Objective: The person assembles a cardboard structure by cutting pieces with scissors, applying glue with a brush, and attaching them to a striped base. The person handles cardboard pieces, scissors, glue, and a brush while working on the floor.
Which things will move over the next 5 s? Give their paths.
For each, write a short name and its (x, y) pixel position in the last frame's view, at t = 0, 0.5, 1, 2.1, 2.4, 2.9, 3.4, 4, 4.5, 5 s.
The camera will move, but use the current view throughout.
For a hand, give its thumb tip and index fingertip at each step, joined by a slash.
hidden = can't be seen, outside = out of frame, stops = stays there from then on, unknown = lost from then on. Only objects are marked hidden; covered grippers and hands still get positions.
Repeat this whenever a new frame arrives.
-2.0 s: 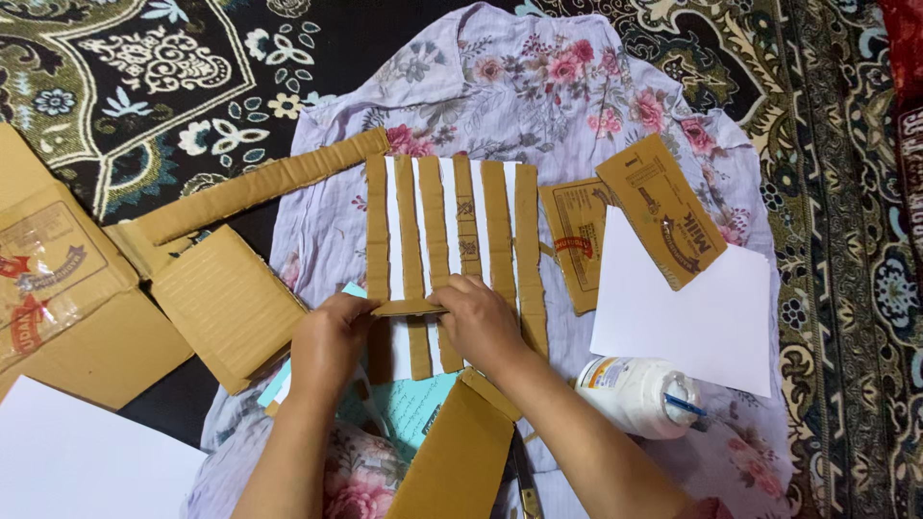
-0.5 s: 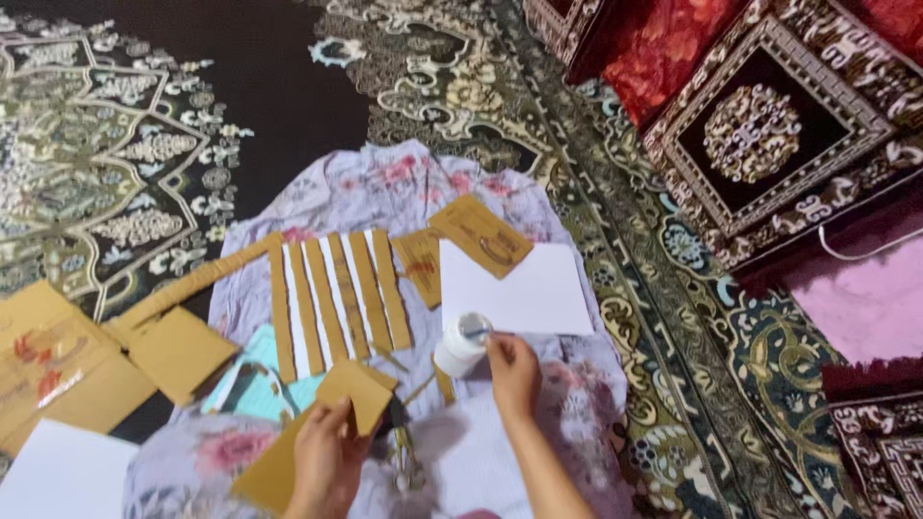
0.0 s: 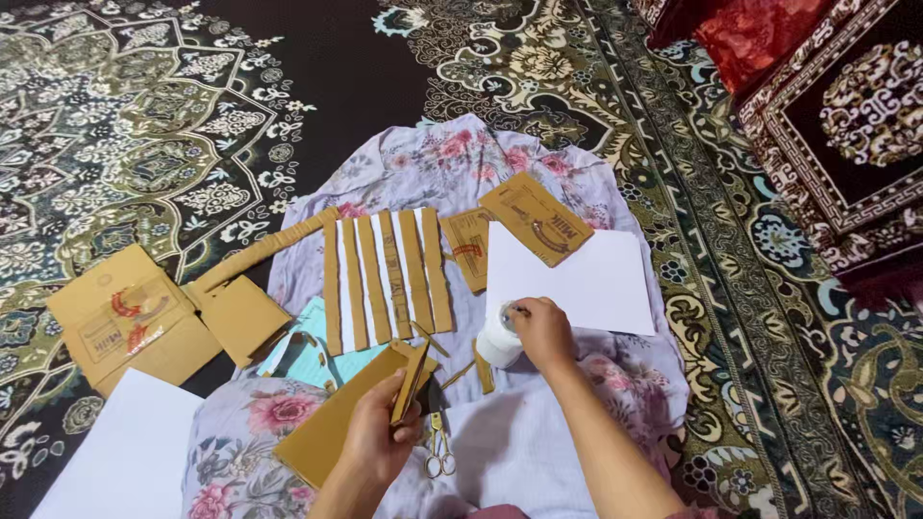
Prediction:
small square cardboard piece: (411, 383) (396, 385) (317, 401) (277, 440) (282, 437) (293, 435) (310, 450) (310, 452) (324, 428) (327, 420)
blue glue brush: (515, 311) (596, 309) (356, 450) (289, 510) (297, 504) (295, 493) (295, 470) (321, 447) (457, 343) (519, 307)
left hand: (398, 372)/(405, 383) (384, 369)/(408, 375) (305, 378)/(312, 411) (263, 419)/(286, 427) (268, 417)/(301, 417) (284, 418)/(323, 411) (310, 426)/(314, 454) (310, 425)/(336, 438) (314, 415)/(346, 414) (319, 409)/(341, 411)
right hand: (511, 311)/(516, 307) (621, 335)/(610, 336) (439, 448)/(440, 429) (400, 471)/(398, 486) (405, 464)/(405, 478) (391, 475)/(389, 456) (398, 404)/(378, 401) (419, 390)/(408, 389) (497, 349)/(497, 338) (533, 303)/(540, 301)

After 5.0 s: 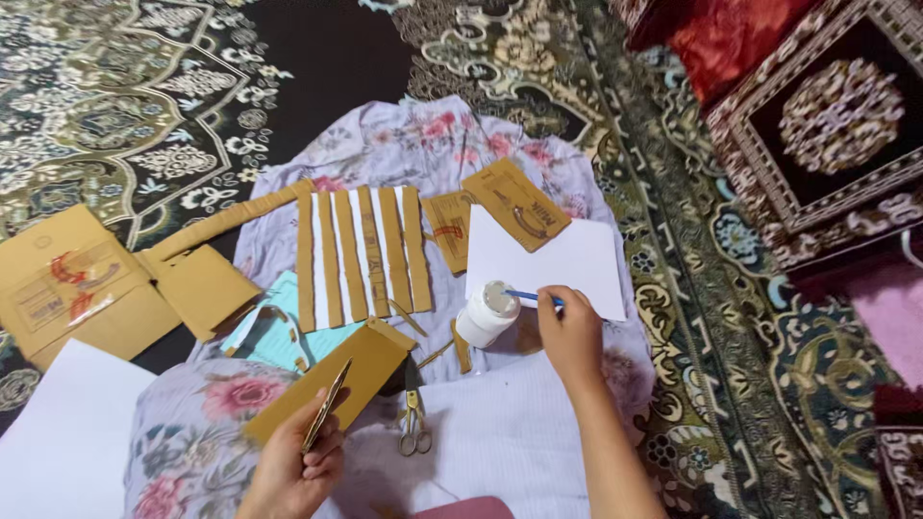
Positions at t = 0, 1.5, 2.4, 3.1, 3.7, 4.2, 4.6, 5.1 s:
small square cardboard piece: (326, 407) (364, 389) (377, 399) (340, 398) (338, 399) (330, 391) (330, 405) (333, 409)
blue glue brush: (531, 297) (549, 332) (536, 317) (570, 325) (557, 329) (478, 328) (411, 388) (377, 433)
left hand: (318, 394)/(340, 397) (357, 376)/(373, 381) (368, 388)/(389, 392) (331, 392)/(354, 391) (331, 400)/(351, 390) (320, 393)/(334, 389) (320, 408)/(333, 407) (322, 412)/(341, 404)
right hand: (540, 295)/(546, 293) (584, 330)/(587, 342) (540, 312)/(547, 313) (617, 347)/(607, 349) (604, 352)/(598, 354) (562, 343)/(551, 341) (509, 383)/(496, 381) (462, 404)/(453, 400)

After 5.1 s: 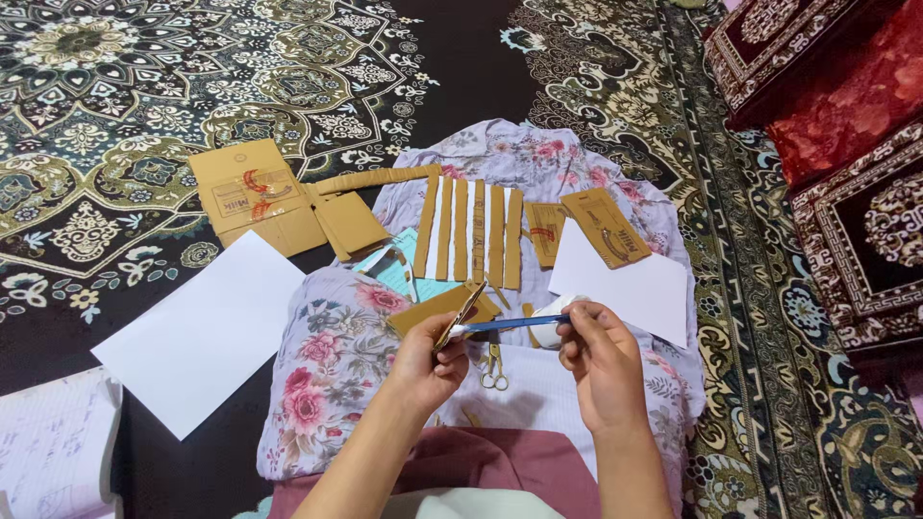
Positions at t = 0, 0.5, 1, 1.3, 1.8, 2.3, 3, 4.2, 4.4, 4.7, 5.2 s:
blue glue brush: (511, 323) (523, 313) (523, 314) (525, 314) (537, 305) (542, 298) (550, 288) (540, 299) (537, 306) (550, 295) (505, 328)
right hand: (580, 312)/(571, 311) (591, 309)/(582, 307) (588, 308)/(578, 307) (588, 309)/(579, 306) (599, 306)/(588, 302) (606, 304)/(596, 299) (610, 304)/(601, 297) (601, 309)/(595, 300) (603, 311)/(596, 302) (609, 308)/(602, 300) (581, 321)/(573, 312)

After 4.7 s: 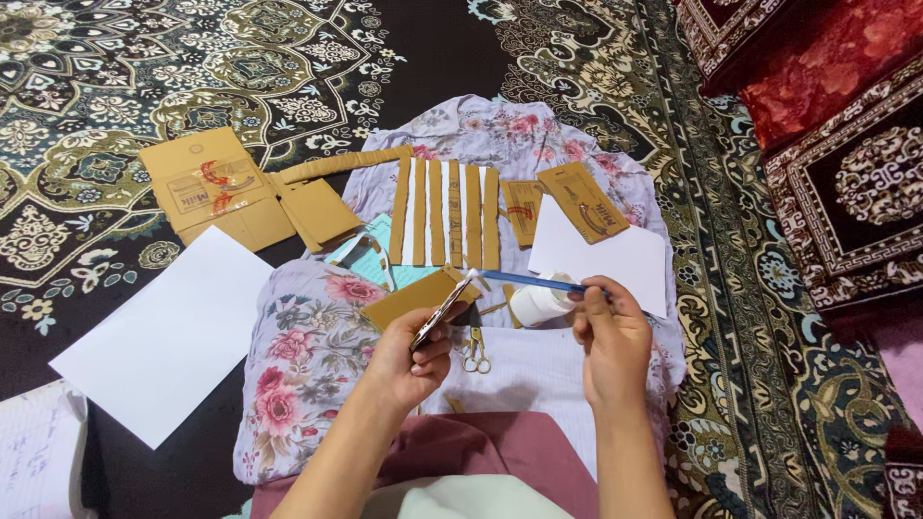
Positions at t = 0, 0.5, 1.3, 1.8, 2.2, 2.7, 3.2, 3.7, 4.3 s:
small square cardboard piece: (441, 313) (440, 313) (444, 310) (440, 313) (439, 312) (445, 299) (437, 252) (419, 218) (412, 221)
blue glue brush: (529, 281) (485, 317) (478, 321) (494, 304) (610, 283) (579, 286) (568, 277) stops
left hand: (438, 313)/(457, 308) (439, 312)/(457, 308) (441, 310)/(461, 308) (437, 308)/(438, 318) (426, 305)/(440, 301) (433, 306)/(434, 309) (433, 266)/(436, 274) (398, 233)/(395, 201) (396, 233)/(395, 216)
right hand: (590, 291)/(582, 283) (562, 305)/(554, 297) (554, 307)/(546, 298) (562, 301)/(554, 293) (663, 301)/(659, 300) (599, 288)/(607, 285) (455, 270)/(450, 251) (441, 224)/(438, 215) (427, 221)/(425, 216)

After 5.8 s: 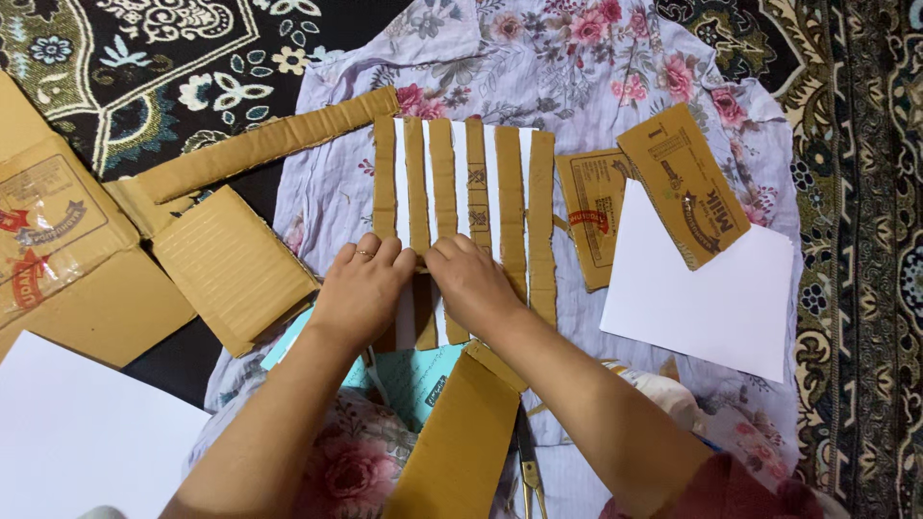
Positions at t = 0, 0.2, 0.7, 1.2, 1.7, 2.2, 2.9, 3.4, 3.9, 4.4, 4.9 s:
small square cardboard piece: (421, 265) (421, 266) (419, 265) (424, 271) (419, 272) (415, 276) (414, 280) (416, 277) (419, 279) (417, 280) (414, 285)
left hand: (393, 278)/(398, 270) (393, 279)/(404, 268) (390, 276)/(394, 266) (384, 286)/(392, 266) (392, 284)/(383, 257) (383, 283)/(389, 269) (389, 329)/(390, 323) stops
right hand: (454, 277)/(438, 271) (450, 276)/(437, 272) (445, 273)/(431, 263) (455, 280)/(447, 262) (443, 287)/(444, 258) (440, 282)/(429, 269) (407, 280)/(404, 276) (406, 289)/(407, 272) (435, 277)/(432, 274) (410, 280)/(406, 276) (413, 286)/(406, 283)

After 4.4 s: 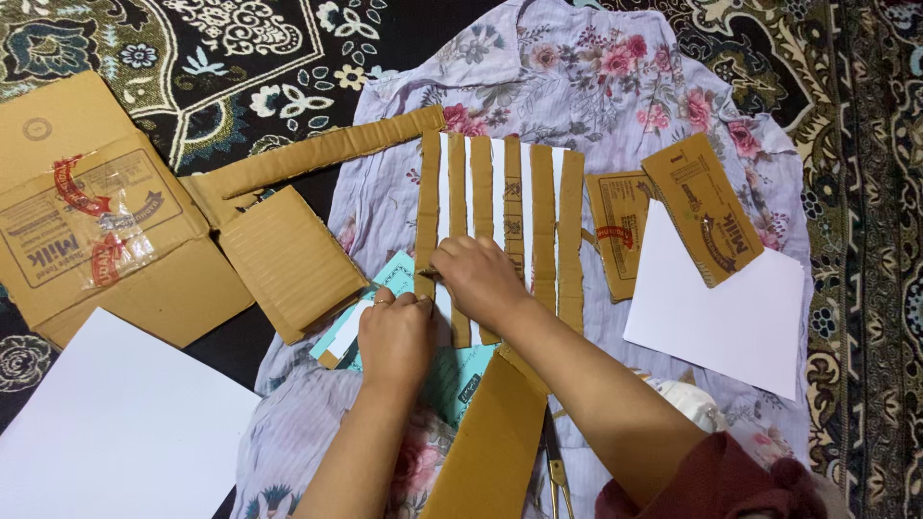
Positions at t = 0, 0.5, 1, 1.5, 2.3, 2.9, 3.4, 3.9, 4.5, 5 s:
long plain cardboard panel: (490, 440) (490, 440) (490, 440) (490, 440) (490, 440) (490, 440) (490, 440) (490, 440) (490, 440) (469, 458)
left hand: (427, 315)/(426, 313) (422, 315)/(424, 314) (422, 318)/(423, 317) (422, 316)/(423, 317) (419, 317)/(422, 316) (425, 306)/(425, 305) (406, 301)/(406, 284) (399, 308)/(396, 292) (431, 368)/(423, 352) (446, 444)/(427, 394)

